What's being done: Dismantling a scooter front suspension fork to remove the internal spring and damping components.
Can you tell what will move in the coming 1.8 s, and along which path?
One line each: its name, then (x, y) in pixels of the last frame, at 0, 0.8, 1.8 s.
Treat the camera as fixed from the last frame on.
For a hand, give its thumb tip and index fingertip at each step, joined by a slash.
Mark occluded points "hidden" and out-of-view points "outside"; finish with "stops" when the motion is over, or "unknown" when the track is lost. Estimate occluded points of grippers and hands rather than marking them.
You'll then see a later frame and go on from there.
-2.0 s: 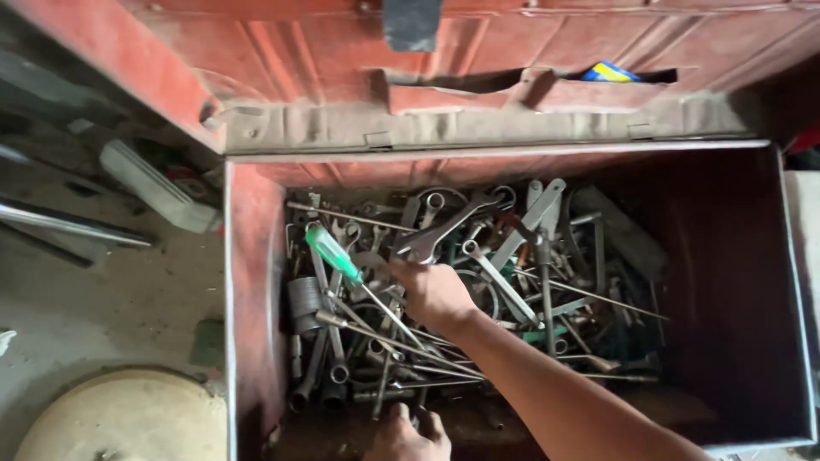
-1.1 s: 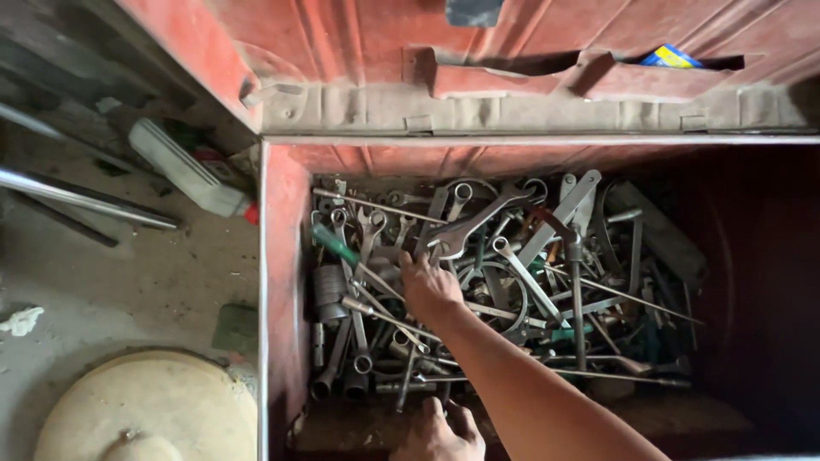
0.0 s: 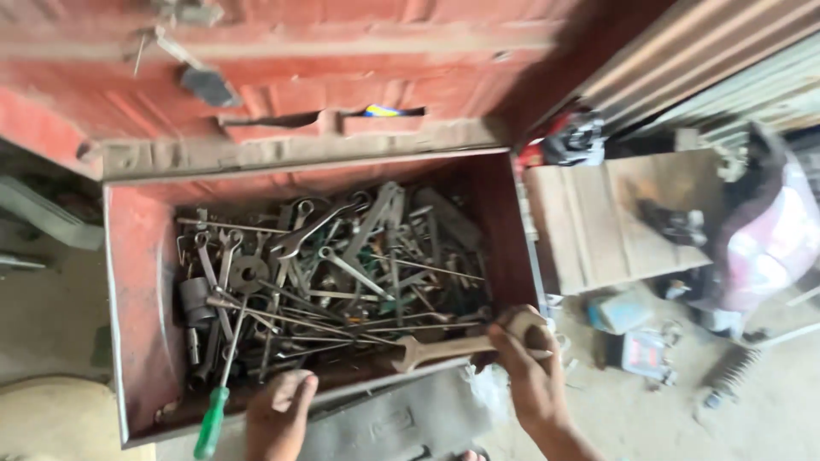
large open-end wrench: (464, 347) outside hidden
right hand: (488, 331)/(493, 330) outside unknown

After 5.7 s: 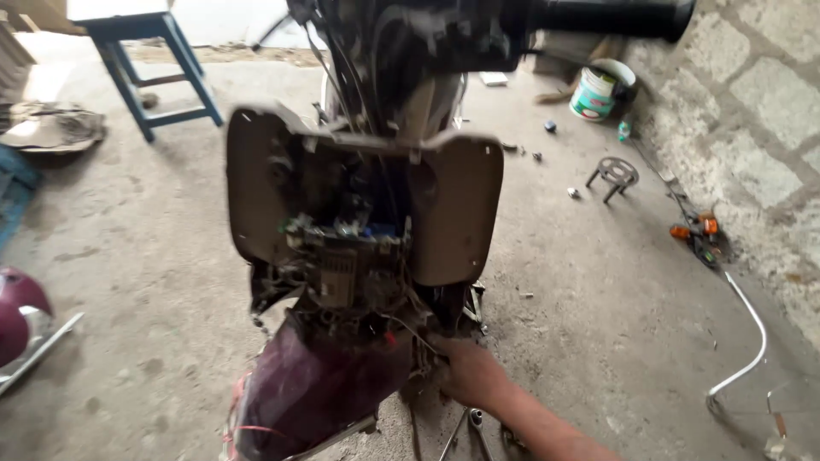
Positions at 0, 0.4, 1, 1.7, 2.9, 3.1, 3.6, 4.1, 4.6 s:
large open-end wrench: (429, 348) (419, 312) (428, 327) (425, 324) (424, 325) (425, 327) (435, 323) (434, 334) (434, 308)
right hand: (440, 365)/(433, 338) (443, 344)/(434, 328) (449, 349)/(433, 322) (437, 344)/(456, 343) (441, 343)/(453, 348) (437, 347)/(452, 347) (443, 338)/(457, 340) (428, 344)/(453, 353) (434, 366)/(450, 369)

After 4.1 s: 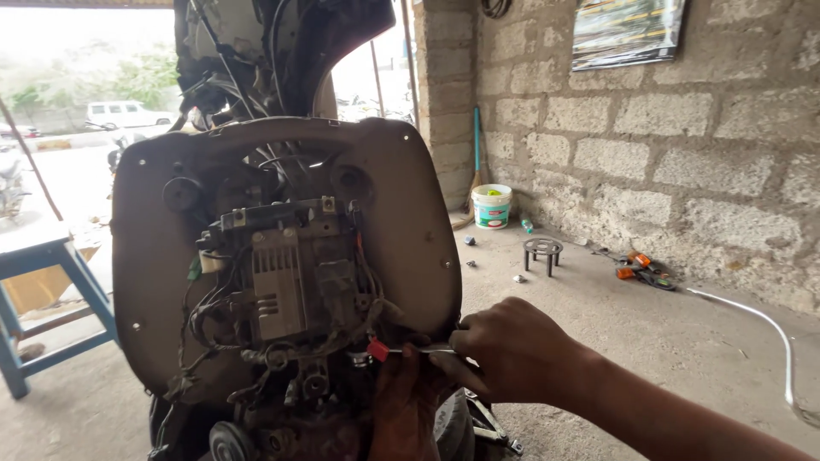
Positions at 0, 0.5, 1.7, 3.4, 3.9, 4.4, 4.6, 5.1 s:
large open-end wrench: (442, 350) (430, 343) (431, 335) hidden hidden hidden hidden hidden
ratchet wrench with dark grip: hidden hidden hidden hidden outside outside (467, 432) (437, 458)
left hand: (404, 348)/(426, 344) (401, 340)/(430, 339) (454, 360)/(469, 369) (374, 403)/(366, 372) (329, 416)/(343, 395) (330, 400)/(349, 394) (333, 389)/(346, 389) (344, 385)/(356, 392)
right hand: (439, 364)/(479, 369) (455, 343)/(480, 350) (459, 340)/(445, 329) unknown

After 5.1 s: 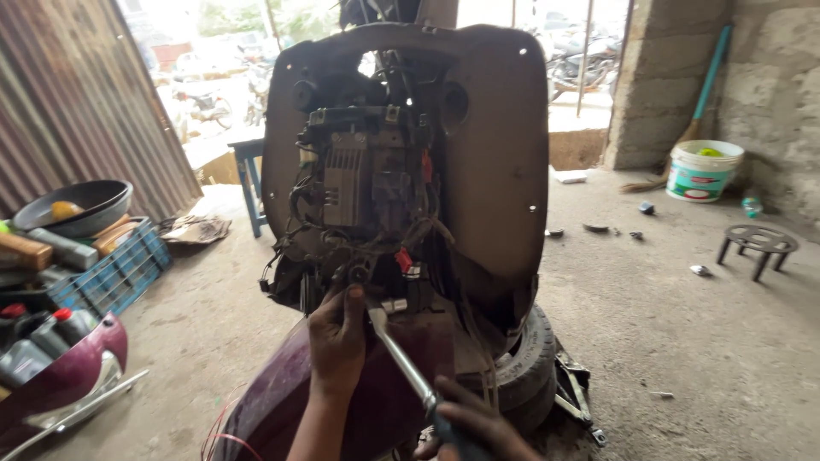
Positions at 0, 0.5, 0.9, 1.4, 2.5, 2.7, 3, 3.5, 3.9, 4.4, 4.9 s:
ratchet wrench with dark grip: (420, 384) (429, 306) (417, 378) (410, 342) (435, 382) (444, 319) (403, 213) (398, 211) (404, 218) (397, 207) (401, 393)
left hand: (356, 287)/(374, 300) (373, 308)/(382, 297) (377, 318)/(364, 279) (380, 307)/(366, 284) (376, 310)/(364, 267) (385, 317)/(363, 272) (381, 313)/(361, 286) (372, 312)/(359, 281) (374, 313)/(364, 281) (378, 307)/(360, 283) (358, 319)/(356, 285)
right hand: (446, 459)/(442, 410) (450, 300)/(435, 283) (470, 426)/(464, 412) (485, 313)/(473, 378) (493, 436)/(479, 427) (499, 273)/(486, 320) (395, 120)/(402, 144) (388, 118)/(393, 142) (399, 123)/(406, 151) (377, 108)/(386, 136) (445, 431)/(423, 428)

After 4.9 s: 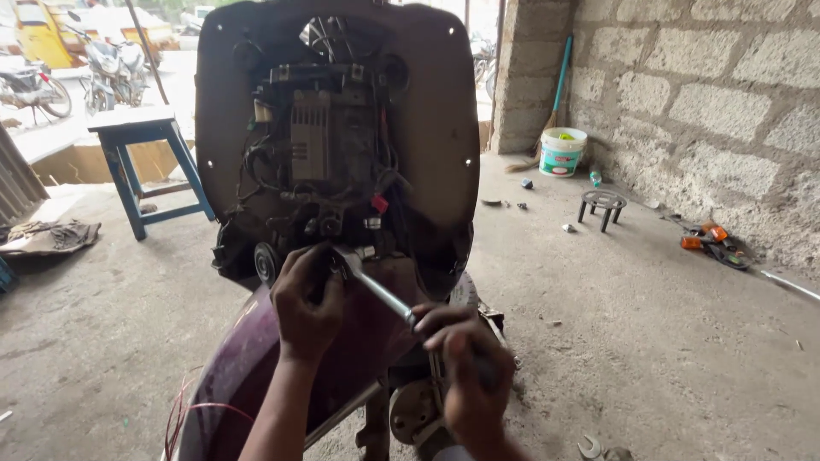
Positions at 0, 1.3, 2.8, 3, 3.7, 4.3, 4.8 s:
ratchet wrench with dark grip: (407, 314) (391, 330) (389, 174) (416, 229) (397, 180) (412, 205) (407, 346)
left hand: (334, 275)/(329, 243) (322, 270)/(325, 244) (331, 291)/(335, 249) (329, 293)/(333, 251) (333, 291)/(336, 248) (330, 288)/(336, 244) (335, 297)/(340, 252)
right hand: (455, 331)/(429, 341) (443, 351)/(418, 354) (390, 85)/(392, 97) (460, 191)/(454, 198) (413, 96)/(420, 107) (451, 151)/(449, 162) (433, 389)/(433, 382)

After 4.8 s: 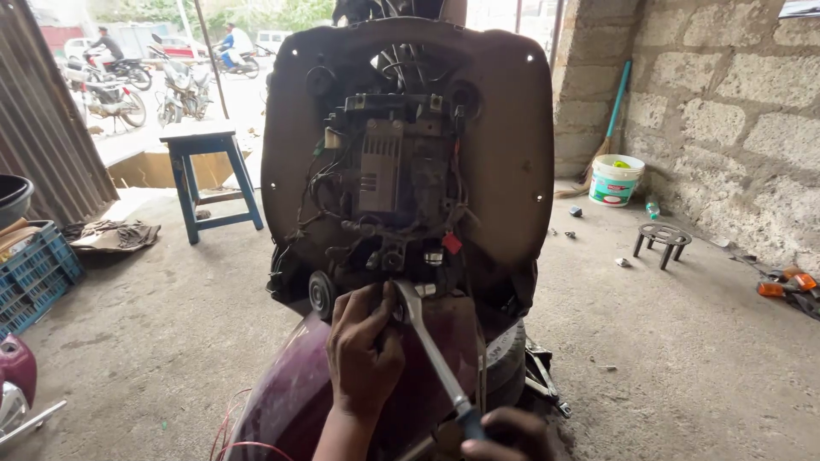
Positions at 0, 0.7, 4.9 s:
ratchet wrench with dark grip: (454, 391) (461, 254) hidden
left hand: (382, 332)/(391, 284) (359, 322)/(367, 279) unknown
right hand: (481, 445)/(482, 436) (505, 180)/(504, 230) (469, 431)/(461, 452)

